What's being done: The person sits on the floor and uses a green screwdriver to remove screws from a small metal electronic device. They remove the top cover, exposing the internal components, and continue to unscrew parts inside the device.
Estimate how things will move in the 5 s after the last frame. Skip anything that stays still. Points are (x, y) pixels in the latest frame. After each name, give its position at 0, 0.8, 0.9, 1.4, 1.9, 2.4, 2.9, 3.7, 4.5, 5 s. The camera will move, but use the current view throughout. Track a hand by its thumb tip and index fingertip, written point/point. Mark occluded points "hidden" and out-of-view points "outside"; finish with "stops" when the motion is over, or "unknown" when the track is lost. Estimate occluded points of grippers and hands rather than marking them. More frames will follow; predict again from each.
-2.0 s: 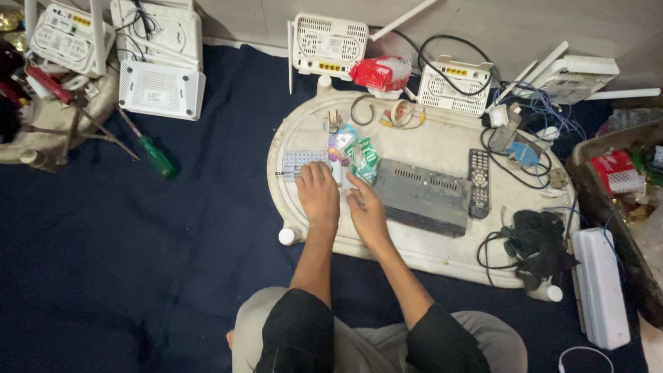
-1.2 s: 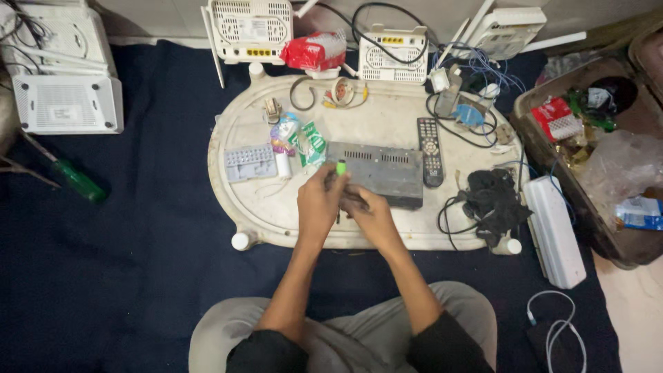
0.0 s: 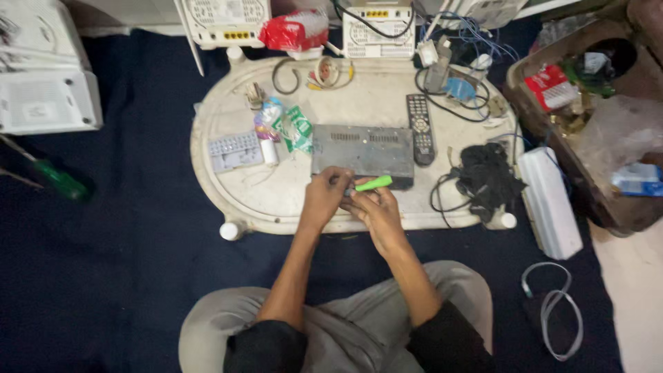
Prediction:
light green screwdriver with grey neck: (367, 184) (367, 188) (367, 187) (371, 191) (352, 183) hidden hidden (374, 199) (362, 199) (362, 221)
clear plastic screwdriver bit case: (235, 151) (235, 151) (235, 151) (235, 151) (235, 151) (242, 169) (235, 164) (334, 195) (335, 199) (332, 187)
left hand: (349, 172)/(347, 174) (347, 180)/(345, 178) (346, 180)/(345, 179) (341, 179)/(342, 174) (276, 172)/(265, 161) (247, 173)/(248, 173) (247, 180)/(245, 169) (334, 228)/(337, 218) (334, 216)/(335, 207) (345, 217)/(344, 212)
right hand: (357, 194)/(358, 184) (360, 194)/(356, 189) (360, 193)/(356, 187) (367, 194)/(362, 189) (364, 193)/(359, 184) (286, 181)/(272, 168) (283, 191)/(274, 172) (361, 219)/(364, 202) (363, 219)/(354, 202) (359, 230)/(362, 211)

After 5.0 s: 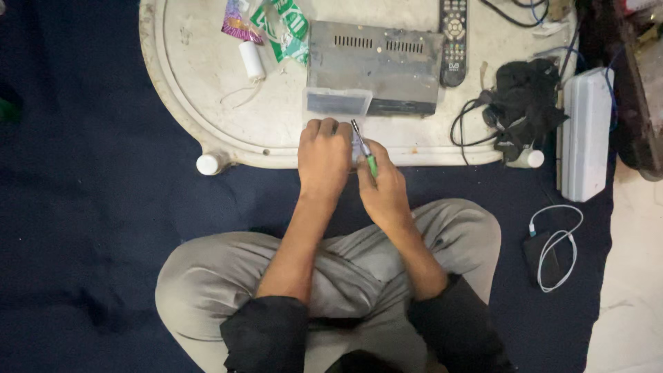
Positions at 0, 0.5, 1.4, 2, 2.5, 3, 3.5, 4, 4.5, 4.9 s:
light green screwdriver with grey neck: (366, 150) (368, 152) (370, 157) (380, 155) (392, 157) (393, 156) (400, 162) stops
clear plastic screwdriver bit case: (338, 116) (339, 138) (342, 131) (346, 140) stops
left hand: (344, 143)/(344, 136) (331, 130)/(332, 120) (343, 133)/(339, 132) (344, 119)/(346, 109) (361, 130)/(358, 113) (360, 135)/(358, 121) (366, 142)/(364, 127) (368, 146)/(366, 130) (366, 143)/(365, 129) (369, 145)/(369, 124)
right hand: (361, 161)/(367, 138) (360, 159)/(364, 139) (361, 160)/(366, 145) (366, 155)/(367, 138) (378, 161)/(383, 137) (382, 158)/(386, 132) (384, 158)/(389, 139) stops

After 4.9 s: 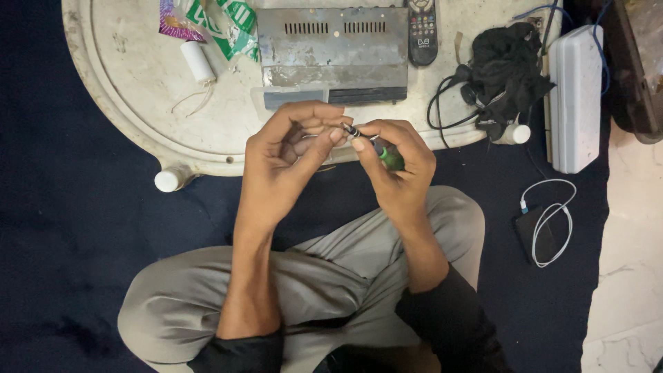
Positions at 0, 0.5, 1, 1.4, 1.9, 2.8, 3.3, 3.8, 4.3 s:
light green screwdriver with grey neck: (379, 148) (379, 148) (368, 128) (354, 109) (382, 92) (350, 110) (354, 103) (353, 115) (340, 134)
left hand: (334, 137)/(333, 111) (334, 132)/(334, 116) (327, 106)/(326, 94) (314, 74)/(310, 66) (340, 57)/(340, 47) (300, 96)/(309, 73) (275, 106)/(279, 75) (289, 140)/(288, 116) (290, 146)/(292, 124)
right hand: (356, 140)/(364, 127) (352, 139)/(358, 125) (345, 118)/(350, 105) (343, 117)/(336, 80) (373, 102)/(368, 68) (338, 115)/(335, 77) (339, 107)/(335, 86) (342, 128)/(342, 117) (330, 155)/(330, 135)

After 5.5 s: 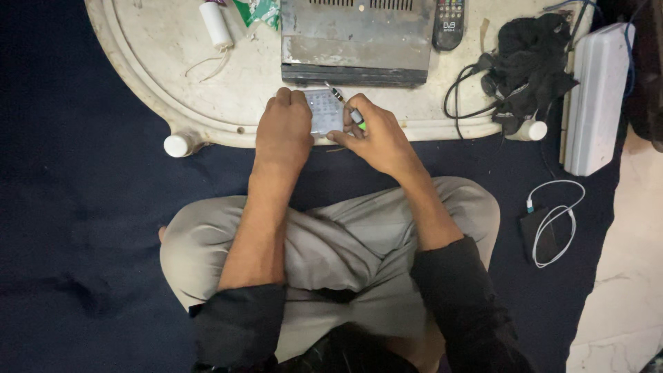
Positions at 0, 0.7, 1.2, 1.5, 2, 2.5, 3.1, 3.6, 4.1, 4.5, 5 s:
light green screwdriver with grey neck: (354, 114) (349, 111) (351, 108) (348, 112) (349, 114) (353, 107) (354, 100) (353, 104) (353, 111) (355, 107) (334, 110)
clear plastic screwdriver bit case: (319, 112) (320, 113) (317, 110) (310, 112) (311, 112) (313, 110) (311, 107) (312, 110) (312, 112) (315, 112) (276, 108)
left hand: (301, 135)/(301, 108) (311, 132)/(304, 102) (296, 129)/(303, 113) (286, 112)/(287, 103) (291, 106)/(287, 97) (296, 95)/(290, 98) (300, 98)/(296, 92) (304, 111)/(295, 98) (302, 107)/(272, 97) (296, 104)/(271, 98) (244, 89)/(233, 85)
right hand: (328, 137)/(350, 120) (323, 142)/(350, 116) (328, 138)/(349, 115) (326, 140)/(345, 113) (331, 138)/(337, 105) (333, 115)/(337, 95) (329, 115)/(338, 94) (326, 123)/(335, 100) (333, 125)/(338, 107) (340, 110)/(338, 110) (313, 124)/(318, 115)

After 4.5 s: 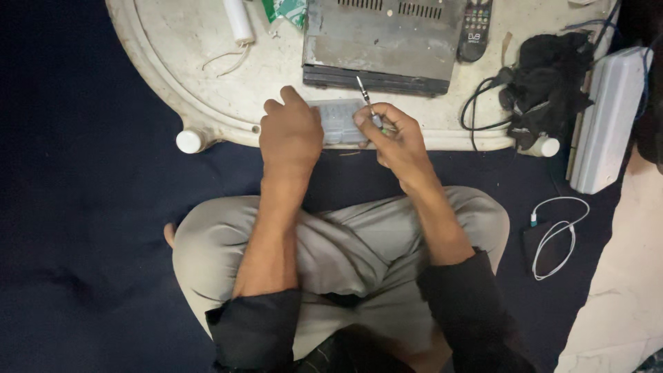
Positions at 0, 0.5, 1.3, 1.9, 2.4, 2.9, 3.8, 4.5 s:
light green screwdriver with grey neck: (375, 118) (355, 119) (302, 97) (383, 89) (370, 80) (351, 42) (345, 60) (342, 63)
clear plastic screwdriver bit case: (337, 121) (299, 116) (228, 83) (257, 71) stops
left hand: (314, 110)/(289, 102) (264, 93)/(253, 88) (246, 74)/(220, 59) (375, 110)/(374, 75) (383, 80)/(375, 62) (350, 36)/(340, 29) (358, 62)/(355, 53) (356, 60)/(345, 57)
right hand: (360, 120)/(358, 119) (333, 132)/(338, 123) (279, 97)/(286, 85) (392, 87)/(374, 81) (394, 85)/(374, 94) (400, 92)/(392, 77) (389, 99)/(392, 82) (399, 100)/(398, 77)

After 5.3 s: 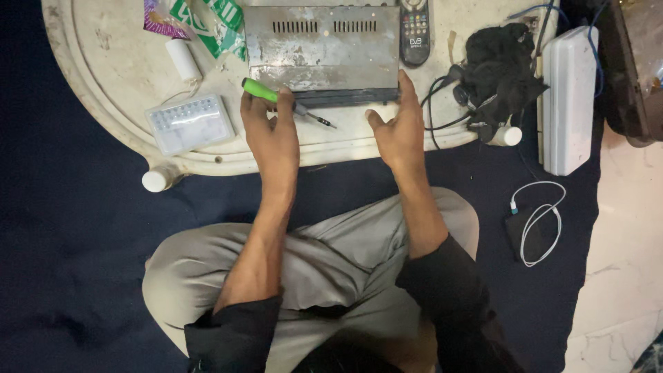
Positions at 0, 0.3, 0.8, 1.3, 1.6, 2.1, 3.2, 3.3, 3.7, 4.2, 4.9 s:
light green screwdriver with grey neck: (284, 102) (276, 98) (244, 77) (216, 74) (212, 73) (259, 74) (280, 79) (279, 79) (280, 81) (276, 80) (205, 73)
grey metal set-top box: (322, 55) (325, 57) (335, 71) (328, 67) (330, 65) (347, 64) (306, 58) (305, 57) (303, 61) (311, 61) (305, 56)
left hand: (285, 92)/(282, 102) (285, 89)/(267, 88) (256, 73)/(253, 79) (212, 63)/(235, 75) (224, 68)/(241, 68) (266, 72)/(274, 53) (301, 84)/(290, 65) (302, 83)/(292, 65) (303, 85)/(293, 67) (297, 80)/(288, 60) (223, 72)/(213, 45)
right hand: (369, 114)/(402, 71) (375, 114)/(395, 73) (393, 92)/(421, 55) (387, 78)/(416, 46) (376, 87)/(414, 47) (370, 91)/(423, 45) (370, 92)/(412, 44) (372, 93)/(413, 43) (367, 97)/(409, 50) (361, 92)/(428, 47) (304, 98)/(327, 35)

